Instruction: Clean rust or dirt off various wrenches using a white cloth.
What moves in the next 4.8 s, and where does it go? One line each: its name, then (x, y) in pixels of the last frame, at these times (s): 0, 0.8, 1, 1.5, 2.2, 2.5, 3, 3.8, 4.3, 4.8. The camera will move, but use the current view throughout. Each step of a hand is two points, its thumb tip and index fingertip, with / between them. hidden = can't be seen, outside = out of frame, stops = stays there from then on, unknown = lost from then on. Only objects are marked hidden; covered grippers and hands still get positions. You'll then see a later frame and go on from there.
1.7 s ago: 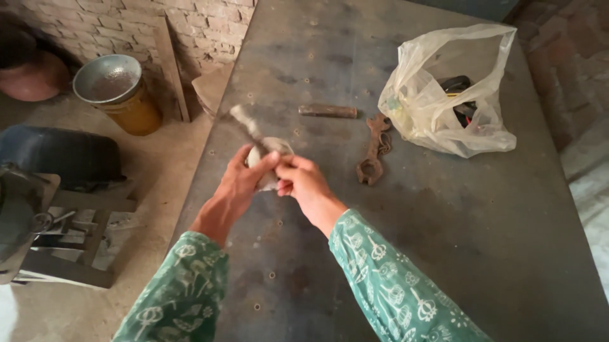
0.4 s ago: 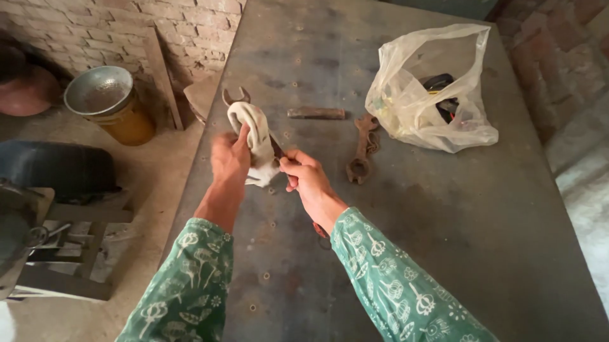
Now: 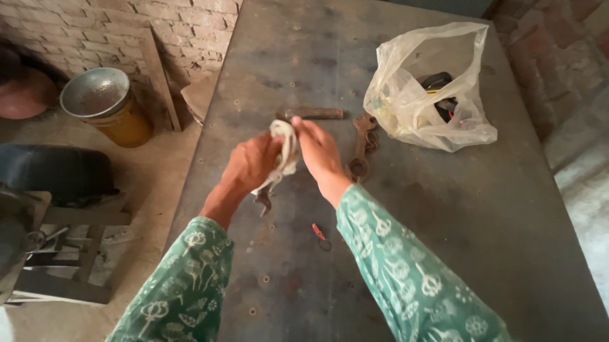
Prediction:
white cloth: (282, 155) (288, 171) (289, 170) (281, 177) (274, 169) (264, 148) (253, 159) (261, 183) (262, 179) (259, 183)
double open-ended wrench: (277, 166) (299, 135) (302, 136) (303, 142) (303, 143) (296, 150) (303, 148) (287, 156) (290, 157) (288, 163)
left hand: (277, 137)/(272, 142) (286, 153)/(277, 157) (292, 151)/(281, 154) (283, 164)/(275, 161) (279, 156)/(271, 152) (266, 146)/(262, 129) (243, 132)/(233, 126) (263, 140)/(244, 141) (275, 148)/(256, 136) (270, 159)/(261, 152)
right hand: (297, 123)/(297, 136) (314, 111)/(312, 112) (319, 115)/(317, 116) (336, 115)/(333, 116) (327, 135)/(335, 107) (309, 158)/(315, 153) (307, 161)/(314, 166) (299, 170)/(301, 174) (298, 169)/(302, 175) (294, 174)/(296, 177)

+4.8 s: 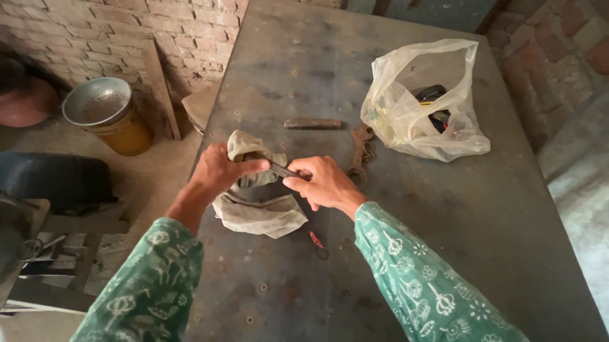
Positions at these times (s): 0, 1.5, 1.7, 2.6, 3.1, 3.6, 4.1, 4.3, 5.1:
white cloth: (253, 190) (272, 187) (283, 182) (267, 184) (274, 181) (279, 184) (278, 184) (286, 191) (284, 194)
double open-ended wrench: (282, 170) (299, 160) (302, 156) (300, 155) (298, 148) (308, 153) (306, 154) (309, 159) (314, 157)
small red clip: (316, 239) (316, 239) (316, 239) (316, 239) (316, 239) (331, 243) (339, 251) (345, 252) (345, 252)
left hand: (264, 166)/(256, 159) (266, 177)/(276, 154) (271, 188)/(282, 171) (264, 162)/(278, 146) (269, 179)/(291, 167) (264, 171)/(289, 157) (266, 165)/(281, 148) (281, 185)/(304, 174) (273, 183)/(300, 168)
right hand: (288, 181)/(290, 184) (316, 125)/(294, 164) (324, 122)/(296, 158) (333, 121)/(295, 161) (346, 116)/(296, 152) (339, 120)/(296, 155) (343, 122)/(297, 156) (347, 121)/(303, 152) (350, 122)/(309, 152)

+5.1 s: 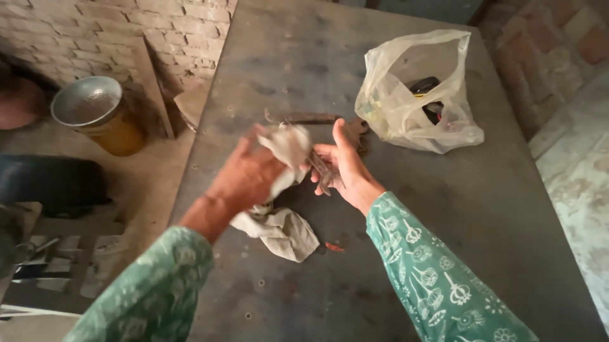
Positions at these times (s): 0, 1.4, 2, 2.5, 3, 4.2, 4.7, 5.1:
double open-ended wrench: (310, 157) (292, 146) (298, 140) (287, 141) (298, 136) (300, 150) (302, 156) (302, 155)
left hand: (269, 184)/(296, 168) (257, 126)/(285, 129) (286, 146)/(292, 151) (264, 134)/(274, 137) (296, 161)/(291, 145) (301, 171)/(301, 155) (290, 164)/(294, 149) (297, 167)/(304, 154)
right hand: (345, 121)/(304, 152) (300, 153)/(297, 167) (307, 146)/(297, 144) (296, 151)/(287, 155) (306, 141)/(297, 152) (320, 129)/(303, 161) (324, 127)/(295, 155) (328, 126)/(295, 155)

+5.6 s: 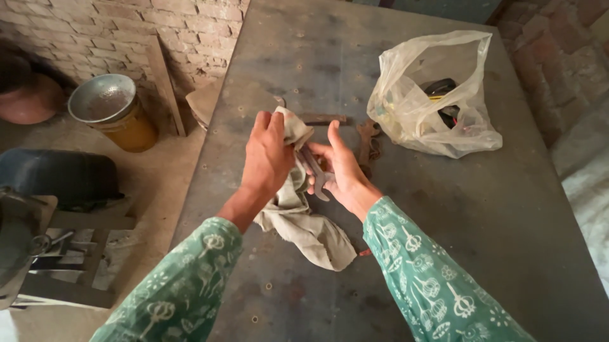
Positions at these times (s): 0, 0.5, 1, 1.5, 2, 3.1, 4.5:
white cloth: (293, 198) (296, 196) (299, 200) (305, 205) (369, 182) stops
double open-ended wrench: (304, 152) (299, 145) (300, 140) (346, 147) (411, 118) (451, 134) hidden
translucent plastic bag of tools: (434, 99) (434, 99) (434, 99) (434, 99) (463, 82) (456, 100) (440, 105)
left hand: (290, 150)/(288, 126) (291, 160)/(291, 132) (310, 181)/(321, 155) (295, 169)/(284, 149) (385, 133)/(385, 103) (459, 126)/(455, 76) (362, 93)/(364, 84)
right hand: (337, 123)/(302, 154) (337, 118)/(298, 150) (342, 120)/(307, 149) (350, 150)/(340, 149) (418, 123)/(409, 111) (464, 136)/(447, 125) (418, 110)/(422, 81)

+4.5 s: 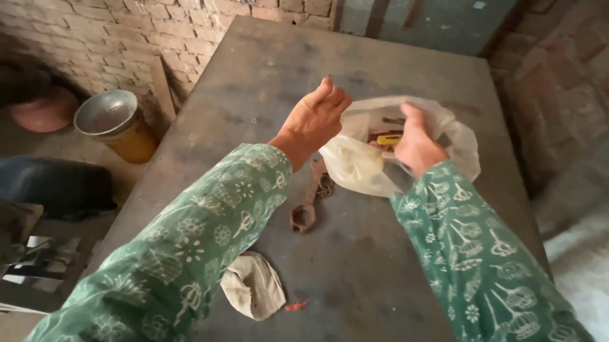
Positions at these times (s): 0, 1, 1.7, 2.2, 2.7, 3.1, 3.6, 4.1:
white cloth: (252, 283) (230, 253) (196, 258) (209, 266) (258, 220) (272, 222) (298, 229) (311, 216)
rusty ring-ended wrench: (310, 195) (310, 195) (265, 213) (208, 296) outside outside outside (174, 304)
translucent plastic bag of tools: (400, 144) (383, 147) stops
left hand: (312, 127)/(316, 118) (228, 236)/(240, 199) (192, 220)/(195, 205) (219, 234)/(220, 215) (241, 189)/(238, 182) (238, 202)/(240, 198) (242, 233)/(242, 199) (236, 243)/(240, 223)
right hand: (393, 142)/(399, 111) (291, 218)/(295, 204) (289, 236)/(289, 218) (283, 283)/(268, 261) (287, 214)/(284, 207) (318, 189)/(314, 180) (326, 210)/(325, 194) (345, 196)/(342, 179)

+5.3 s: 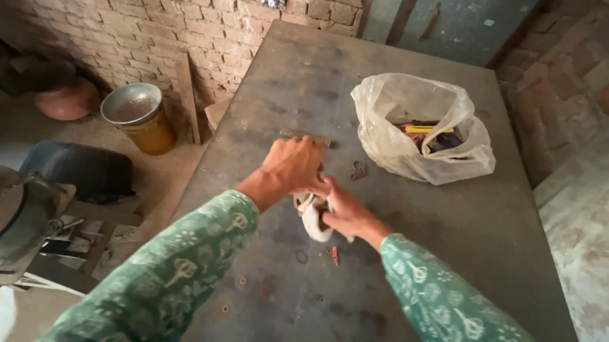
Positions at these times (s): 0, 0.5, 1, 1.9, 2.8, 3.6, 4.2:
white cloth: (317, 215) (316, 208) (322, 207) (322, 136) (321, 155) (333, 140) (321, 152)
rusty ring-ended wrench: (319, 185) (291, 183) (296, 180) (293, 180) (264, 203) (283, 203) (282, 190)
left hand: (323, 194)/(309, 169) (341, 160)/(305, 167) (342, 150)/(320, 158) (312, 158)/(321, 140) (314, 162)/(305, 159) (314, 155)/(309, 157) (306, 151)/(309, 149)
right hand: (325, 209)/(311, 179) (323, 196)/(316, 182) (329, 187)/(319, 171) (331, 164)/(333, 128) (321, 165)/(323, 139) (340, 145)/(348, 118) (319, 165)/(323, 139)

